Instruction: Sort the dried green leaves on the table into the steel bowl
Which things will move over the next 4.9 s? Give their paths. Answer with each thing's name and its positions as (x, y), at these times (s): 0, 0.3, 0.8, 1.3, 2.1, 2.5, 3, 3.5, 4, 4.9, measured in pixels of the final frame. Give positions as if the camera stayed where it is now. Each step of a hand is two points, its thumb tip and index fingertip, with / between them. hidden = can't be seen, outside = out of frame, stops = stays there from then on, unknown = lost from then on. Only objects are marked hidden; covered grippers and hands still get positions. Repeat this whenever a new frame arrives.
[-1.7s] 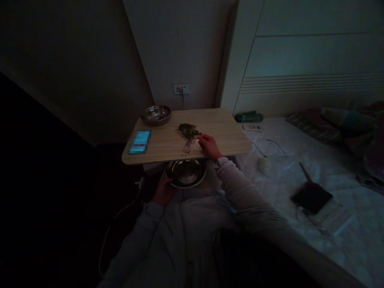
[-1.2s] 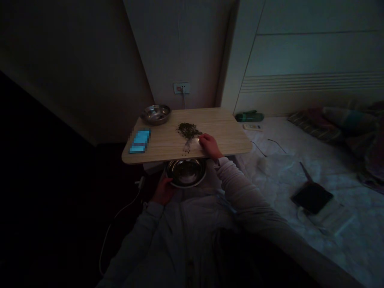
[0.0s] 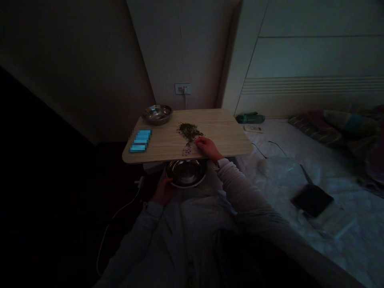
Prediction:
small clear plastic scoop: (189, 148) (189, 147) (189, 148) (189, 147) (189, 148) (190, 148) (194, 146) (193, 147) (193, 147) (197, 143)
right hand: (194, 144)/(194, 145) (194, 144)/(194, 145) (194, 144)/(193, 145) (194, 145)/(192, 146) (194, 144)/(192, 145) (194, 144)/(192, 146) (199, 142)/(198, 144) (199, 143)/(198, 144) (198, 144)/(197, 144) (202, 140)/(201, 142)

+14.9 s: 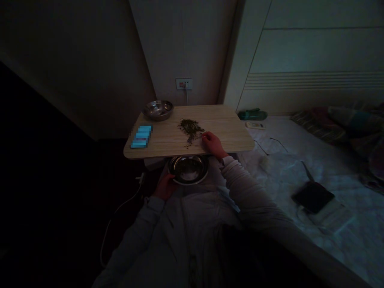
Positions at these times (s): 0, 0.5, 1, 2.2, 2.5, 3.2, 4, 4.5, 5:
small clear plastic scoop: (196, 140) (193, 142) (194, 140) (193, 139) (191, 138) (189, 143) stops
right hand: (201, 138)/(199, 138) (200, 139)/(198, 140) (200, 139)/(198, 139) (198, 137)/(196, 139) (196, 136)/(193, 137) (195, 139)/(192, 140) stops

